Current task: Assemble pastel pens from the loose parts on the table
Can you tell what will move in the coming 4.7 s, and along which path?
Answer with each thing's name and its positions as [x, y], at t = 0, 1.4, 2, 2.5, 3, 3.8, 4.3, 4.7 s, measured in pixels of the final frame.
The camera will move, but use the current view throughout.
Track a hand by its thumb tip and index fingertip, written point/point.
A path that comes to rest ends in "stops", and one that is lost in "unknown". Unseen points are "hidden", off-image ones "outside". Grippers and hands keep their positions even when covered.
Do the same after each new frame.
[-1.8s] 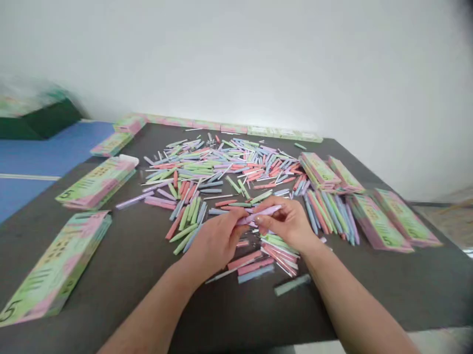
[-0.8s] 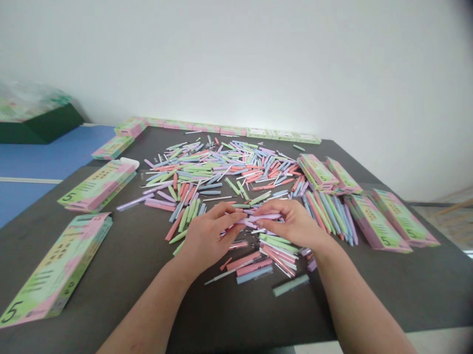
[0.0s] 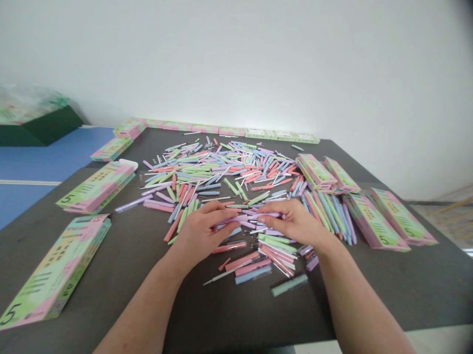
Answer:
purple pen barrel: [231, 221] [223, 209] [225, 210] [233, 224] [239, 227] [241, 226] [241, 223] [240, 222]
left hand: [236, 224]/[240, 215] [226, 213]/[223, 207] [228, 214]/[224, 210] [238, 227]/[244, 221] [242, 231]/[246, 225] [242, 232]/[250, 223] [241, 229]/[250, 218] [240, 227]/[249, 216]
right hand: [260, 219]/[253, 220] [257, 219]/[255, 214] [259, 218]/[255, 213] [265, 217]/[259, 215] [260, 224]/[258, 222] [268, 222]/[266, 216] [255, 217]/[256, 212] [254, 214]/[256, 210]

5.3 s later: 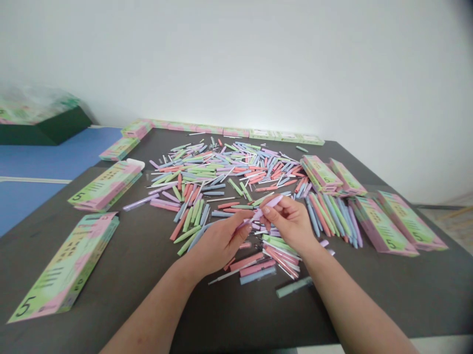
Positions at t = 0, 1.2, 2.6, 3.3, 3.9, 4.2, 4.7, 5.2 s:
purple pen barrel: [247, 221] [245, 222] [236, 225] [230, 209] [231, 210] [220, 205] [213, 197] [218, 192]
purple pen cap: [272, 203] [288, 206] [306, 196] [284, 200] [268, 204] [263, 199] hidden hidden
white pen refill: hidden [258, 214] [274, 203] [250, 212] [245, 204] [242, 206] [228, 199] [231, 198]
left hand: [249, 227]/[256, 217] [247, 224]/[255, 219] [236, 212]/[243, 211] [237, 206]/[238, 207] [237, 214]/[235, 207] [227, 206]/[226, 201] [217, 198]/[217, 194] [221, 193]/[222, 189]
right hand: [263, 209]/[262, 213] [266, 207]/[262, 207] [291, 186]/[288, 194] [269, 196]/[265, 200] [254, 208]/[251, 205] [261, 207]/[255, 203] [238, 203]/[234, 202] [232, 198]/[231, 196]

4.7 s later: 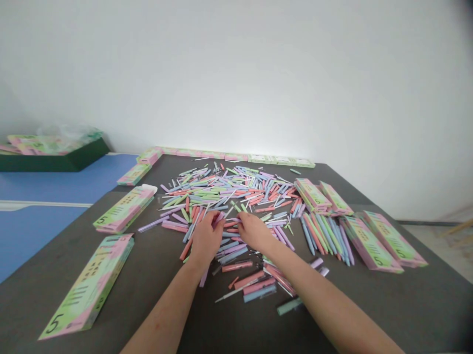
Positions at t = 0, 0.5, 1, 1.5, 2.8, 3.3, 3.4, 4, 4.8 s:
purple pen barrel: [219, 218] [224, 213] [224, 216] [230, 221] hidden hidden hidden hidden hidden
white pen refill: [232, 219] [234, 219] [238, 212] [248, 198] hidden hidden hidden hidden hidden
green pen barrel: [236, 207] [236, 207] [236, 207] [236, 207] [235, 209] [239, 220] [239, 220] [242, 220] [220, 203]
left hand: [223, 219]/[223, 215] [226, 215]/[226, 211] [226, 217]/[226, 213] [224, 223]/[226, 218] [228, 216]/[224, 201] [236, 222]/[233, 212] [235, 222]/[232, 212] [233, 217]/[230, 211] [218, 211]/[216, 204]
right hand: [241, 223]/[237, 222] [236, 219]/[235, 217] [246, 195]/[245, 202] [251, 201]/[248, 205] [240, 215]/[242, 218] [245, 230]/[248, 231] [244, 230]/[248, 230] [256, 224]/[250, 223] [250, 212]/[248, 213]

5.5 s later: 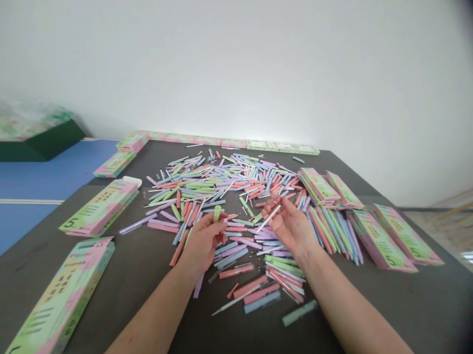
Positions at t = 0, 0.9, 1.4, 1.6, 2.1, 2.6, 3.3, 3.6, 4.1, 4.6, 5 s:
purple pen barrel: hidden hidden [234, 224] [234, 224] [234, 224] [234, 224] [234, 224] [234, 224] [211, 227] [211, 222] [211, 222]
green pen barrel: [217, 213] [233, 239] [231, 239] [230, 240] [231, 243] [235, 248] [240, 252] stops
white pen refill: [269, 218] [253, 226] hidden hidden hidden hidden hidden hidden hidden hidden hidden
left hand: [230, 225]/[228, 219] [249, 238]/[247, 244] [239, 235]/[243, 234] [237, 234]/[241, 235] [235, 235]/[238, 236] [231, 240]/[236, 243] [233, 243]/[234, 244] stops
right hand: [281, 196]/[276, 197] [273, 204]/[263, 208] [292, 222]/[288, 219] [290, 222]/[290, 222] [292, 216]/[294, 220] [276, 209]/[271, 211] [230, 218]/[228, 217] [239, 213]/[234, 213] [220, 215]/[217, 216] [243, 206]/[238, 208] [244, 215]/[241, 216]

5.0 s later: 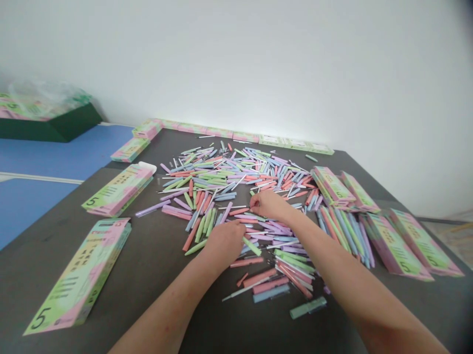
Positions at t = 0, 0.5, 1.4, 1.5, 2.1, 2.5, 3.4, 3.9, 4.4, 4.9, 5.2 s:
green pen barrel: [252, 246] [254, 250] [244, 235] [242, 231] [227, 213] [220, 209] [231, 219] [233, 221] stops
left hand: [242, 236]/[243, 237] [244, 237]/[243, 241] [234, 229]/[239, 229] [234, 223]/[236, 225] [230, 208]/[232, 208] [226, 203]/[229, 204] [239, 211]/[240, 212] [240, 213]/[241, 216] stops
right hand: [254, 209]/[251, 209] [242, 206]/[241, 204] [273, 208]/[269, 208] [277, 215]/[273, 215] [273, 226]/[271, 225] [291, 228]/[287, 227] [287, 228]/[278, 229] [288, 228]/[277, 228] [295, 221]/[287, 220] [288, 223]/[285, 225] [291, 220]/[288, 221]

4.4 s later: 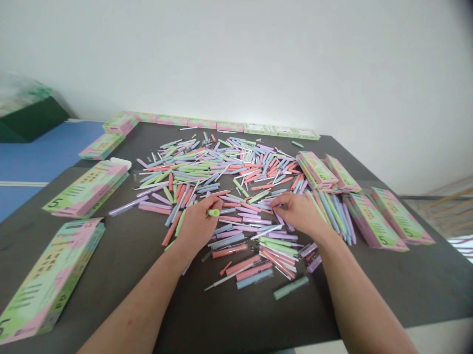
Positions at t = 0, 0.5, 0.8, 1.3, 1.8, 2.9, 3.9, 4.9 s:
green pen barrel: [214, 212] [214, 213] [214, 213] [215, 214] [216, 215] [222, 223] [215, 225] [213, 227]
small clear pen tip: hidden hidden hidden hidden hidden [261, 211] [258, 205] [244, 210]
left hand: [220, 202]/[223, 207] [220, 203]/[223, 208] [221, 203]/[223, 208] [221, 204]/[223, 208] [223, 205]/[225, 209] [236, 212]/[239, 210] stops
right hand: [278, 207]/[270, 207] [271, 210]/[269, 212] [273, 206]/[271, 207] [273, 215]/[268, 216] [269, 212]/[269, 214] [265, 211]/[266, 215] [257, 204]/[255, 206] [250, 213]/[249, 209]

